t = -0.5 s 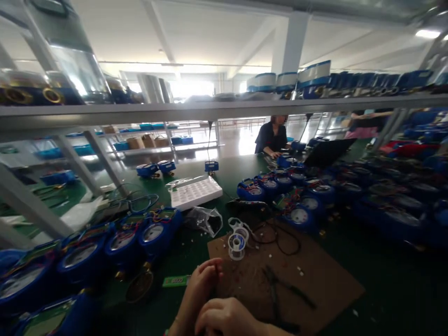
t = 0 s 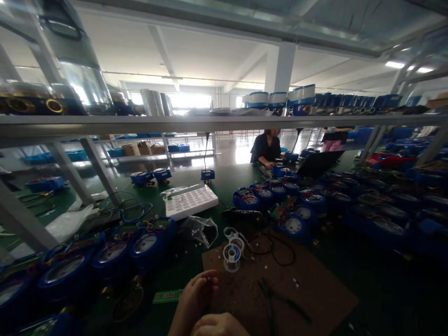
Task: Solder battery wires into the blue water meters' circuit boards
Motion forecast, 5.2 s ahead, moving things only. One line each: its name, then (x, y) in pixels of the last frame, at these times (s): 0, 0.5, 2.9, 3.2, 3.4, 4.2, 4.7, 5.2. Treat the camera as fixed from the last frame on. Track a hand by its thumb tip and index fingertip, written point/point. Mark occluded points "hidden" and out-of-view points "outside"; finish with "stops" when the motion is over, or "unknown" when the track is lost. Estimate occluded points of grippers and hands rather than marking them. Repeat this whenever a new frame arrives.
light blue plastic pouch: hidden hidden hidden hidden (220, 146) (220, 146) (206, 164) (193, 179)

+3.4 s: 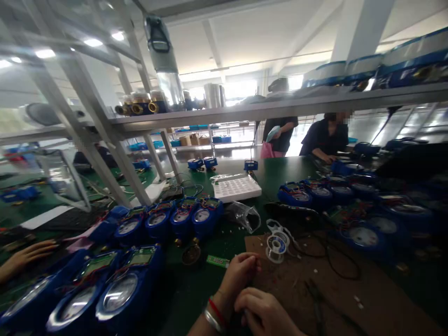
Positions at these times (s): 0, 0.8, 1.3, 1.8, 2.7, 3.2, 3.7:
light blue plastic pouch: (273, 133) (273, 133) (256, 151) (241, 167) (232, 246) (233, 250) (235, 249)
left hand: (256, 258)/(259, 257) (253, 255)/(258, 253) (247, 254)/(255, 256) (239, 245)/(248, 248) (223, 238)/(237, 231) stops
right hand: (249, 314)/(237, 317) (265, 189)/(258, 188) unknown

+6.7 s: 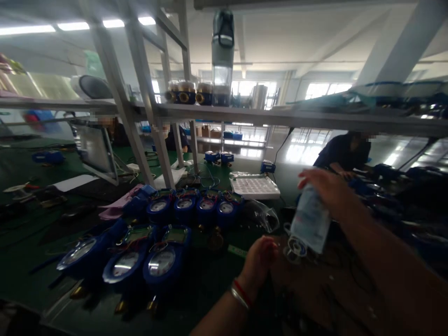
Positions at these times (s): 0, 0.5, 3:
blue and white gel patch: (311, 218) (273, 252) (306, 263)
left hand: (264, 237)/(273, 242) (275, 249)/(275, 247) (296, 275)/(299, 271)
right hand: (294, 188)/(292, 197) (288, 232)/(283, 226) (308, 245)/(305, 249)

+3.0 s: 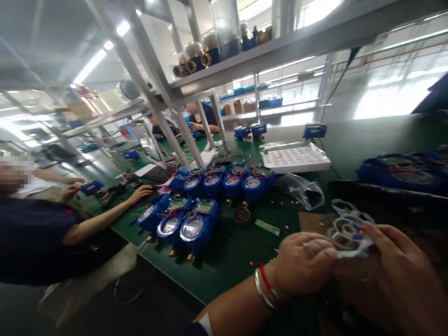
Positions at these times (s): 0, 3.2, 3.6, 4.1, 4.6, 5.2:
blue and white gel patch: (352, 248) (337, 319) (346, 325) (343, 313) (363, 305) (330, 294)
left hand: (332, 259)/(339, 256) outside/(352, 324) outside/(360, 331) (338, 313)/(349, 310) outside/(365, 309) (333, 295)/(333, 291)
right hand: (360, 225)/(354, 231) (355, 283)/(336, 271) (366, 310)/(360, 301) (374, 310)/(371, 293) (366, 318)/(365, 320) outside/(433, 325)

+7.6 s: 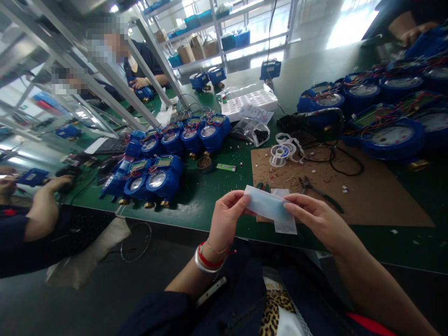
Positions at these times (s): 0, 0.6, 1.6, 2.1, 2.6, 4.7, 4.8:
blue and white gel patch: (267, 203) (275, 217) (384, 170) (433, 191) (362, 226) hidden hidden
left hand: (249, 197)/(252, 197) (275, 215)/(274, 213) (215, 172)/(213, 173) unknown
right hand: (284, 206)/(276, 203) (277, 209)/(277, 217) (420, 162)/(417, 156) outside (386, 211)/(365, 213) unknown

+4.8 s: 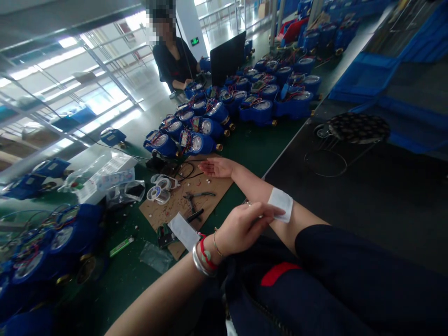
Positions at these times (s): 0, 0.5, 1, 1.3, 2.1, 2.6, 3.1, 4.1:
blue and white gel patch: (280, 204) (277, 193) (298, 171) (285, 197) (280, 203) (278, 204) (284, 202) hidden
left hand: (274, 220)/(283, 217) (267, 195)/(267, 197) (292, 170)/(290, 173) (278, 208)/(283, 210) (270, 221)/(283, 222) (269, 231)/(281, 232) (275, 218)/(288, 208) (292, 217)/(300, 195)

